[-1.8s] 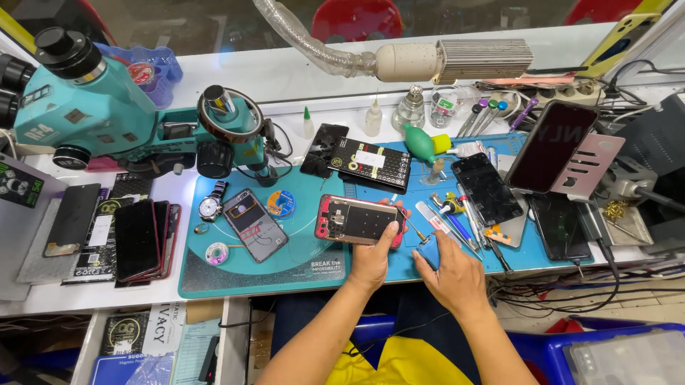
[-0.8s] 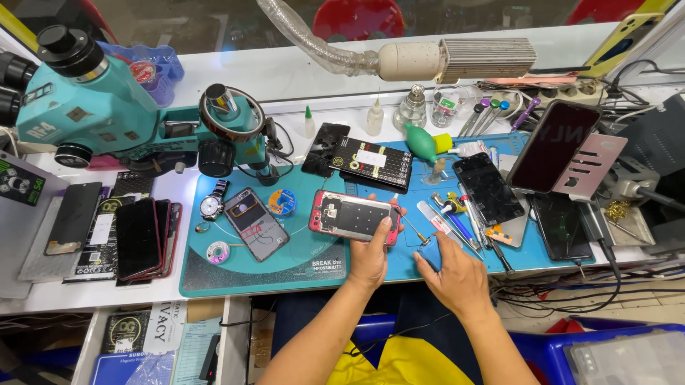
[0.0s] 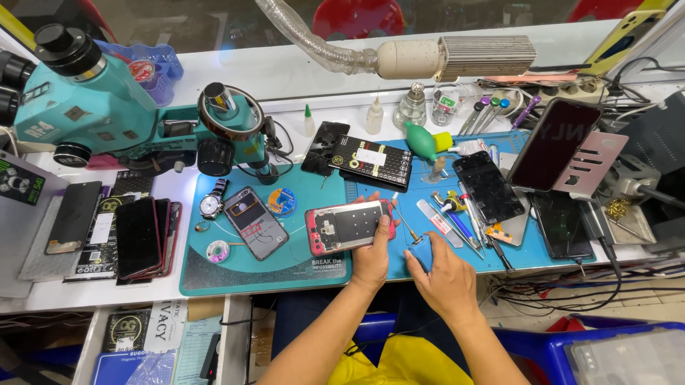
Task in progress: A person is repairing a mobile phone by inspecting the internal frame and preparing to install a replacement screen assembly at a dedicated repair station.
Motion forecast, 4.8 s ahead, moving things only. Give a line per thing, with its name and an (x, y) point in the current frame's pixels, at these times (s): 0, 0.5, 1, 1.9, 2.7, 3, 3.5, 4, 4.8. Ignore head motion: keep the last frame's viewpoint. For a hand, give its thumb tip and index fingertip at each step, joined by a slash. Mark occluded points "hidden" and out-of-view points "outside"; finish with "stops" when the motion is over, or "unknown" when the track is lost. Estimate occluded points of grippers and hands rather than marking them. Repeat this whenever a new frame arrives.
red phone frame: (349, 226) (352, 237) (360, 237) (347, 233) (353, 235) (354, 235) (356, 234) (355, 230) (352, 221)
left hand: (386, 217)/(362, 198) (389, 218)/(369, 205) (398, 221)/(379, 206) (378, 218)/(354, 200) (387, 219)/(369, 201) stops

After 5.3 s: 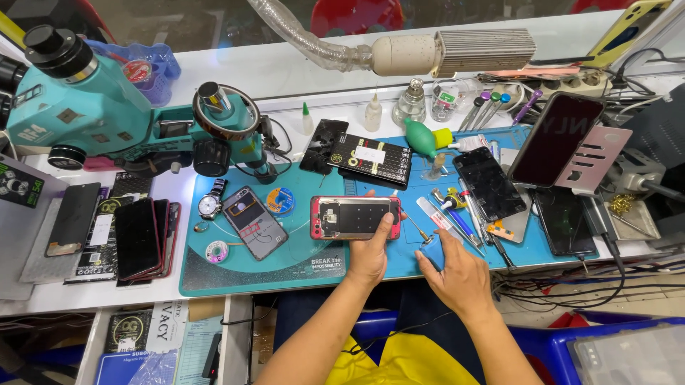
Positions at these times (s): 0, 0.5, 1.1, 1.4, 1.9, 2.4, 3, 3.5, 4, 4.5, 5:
red phone frame: (355, 218) (360, 220) (360, 219) (356, 215) (356, 201) (356, 201) (356, 204) (357, 204) (353, 204) (353, 205) (343, 205)
left hand: (391, 215)/(373, 193) (394, 218)/(382, 194) (395, 216)/(393, 202) (394, 216)/(389, 206) (391, 211)/(386, 209) (394, 213)/(387, 210) (400, 219)/(387, 210) (400, 223)/(386, 206) (393, 219)/(381, 210) (397, 216)/(384, 211) (355, 208)/(369, 205)

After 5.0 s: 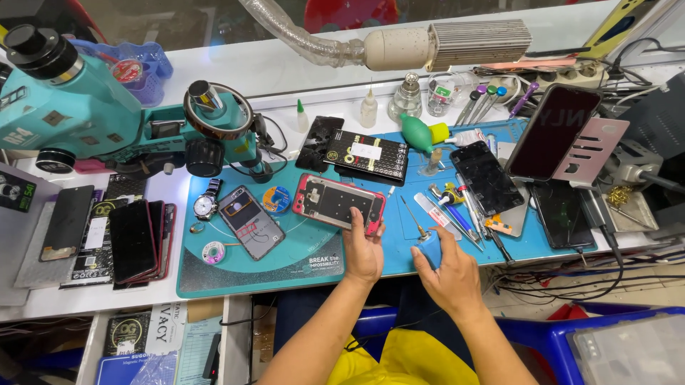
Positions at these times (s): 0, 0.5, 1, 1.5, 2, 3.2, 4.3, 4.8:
red phone frame: (339, 203) (340, 215) (344, 217) (347, 218) (348, 217) (341, 218) (345, 219) (346, 220)
blue rotary glue remover tool: (429, 247) (407, 247) (401, 245) (400, 242) (400, 242) (410, 256) stops
left hand: (352, 206)/(366, 203) (363, 207)/(346, 187) (370, 206)/(367, 191) (371, 214)/(357, 188) (370, 213)/(366, 190) (362, 211)/(348, 188) (370, 213)/(357, 189) (370, 213)/(359, 189)
right hand: (415, 251)/(433, 232) (390, 248)/(407, 232) (386, 246)/(402, 230) (385, 243)/(402, 229) (385, 242)/(404, 228) (396, 260)/(413, 238) stops

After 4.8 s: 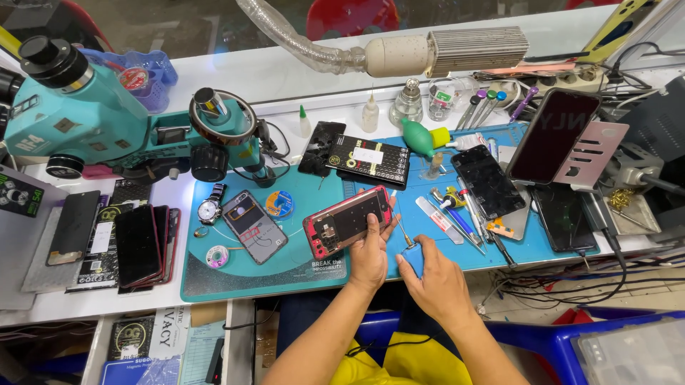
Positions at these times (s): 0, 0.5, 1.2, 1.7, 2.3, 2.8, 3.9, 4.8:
blue rotary glue remover tool: (413, 257) (414, 257) (413, 258) (414, 257) (416, 256) (415, 257) (418, 254) (427, 250)
left hand: (372, 216)/(360, 192) (373, 216)/(365, 193) (372, 216)/(359, 193) (374, 217)/(370, 196) (378, 217)/(376, 199) (377, 217)/(370, 196) (383, 218)/(385, 201) (383, 215)/(376, 199)
right hand: (399, 261)/(415, 240) (399, 260)/(415, 241) (399, 262)/(414, 241) (400, 261)/(415, 241) (401, 258)/(417, 240) (400, 260)/(416, 241) (404, 257)/(420, 238) (413, 254)/(429, 232)

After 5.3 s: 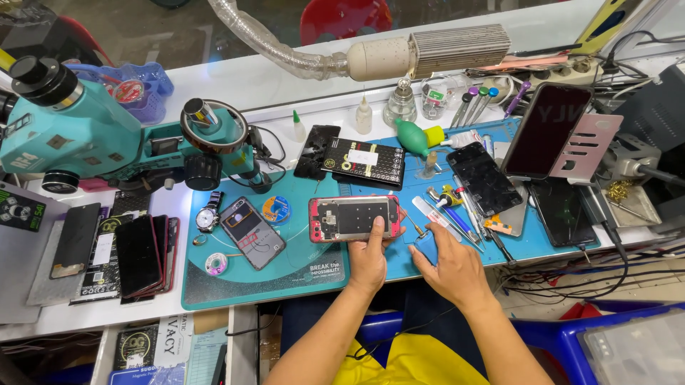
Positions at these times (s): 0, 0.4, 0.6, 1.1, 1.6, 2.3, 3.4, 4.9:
red phone frame: (354, 219) (356, 219) (355, 218) (350, 206) (347, 202) (346, 203) (345, 204) (358, 203)
left hand: (384, 217)/(378, 203) (384, 218)/(380, 202) (382, 219)/(378, 201) (373, 212)/(357, 204) (374, 212)/(360, 207) (380, 215)/(356, 206) (390, 217)/(358, 207) (383, 220)/(354, 200)

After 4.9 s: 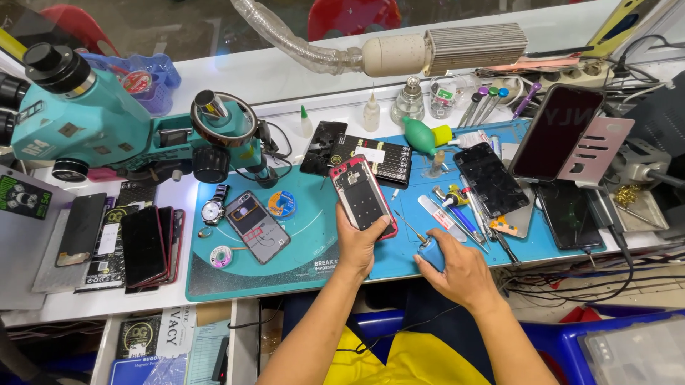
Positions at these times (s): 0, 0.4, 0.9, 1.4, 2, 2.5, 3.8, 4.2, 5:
left hand: (388, 217)/(359, 196) (388, 219)/(361, 194) (389, 222)/(367, 188) (389, 221)/(366, 189) (391, 222)/(366, 189) (392, 221)/(368, 190) (391, 223)/(370, 192) stops

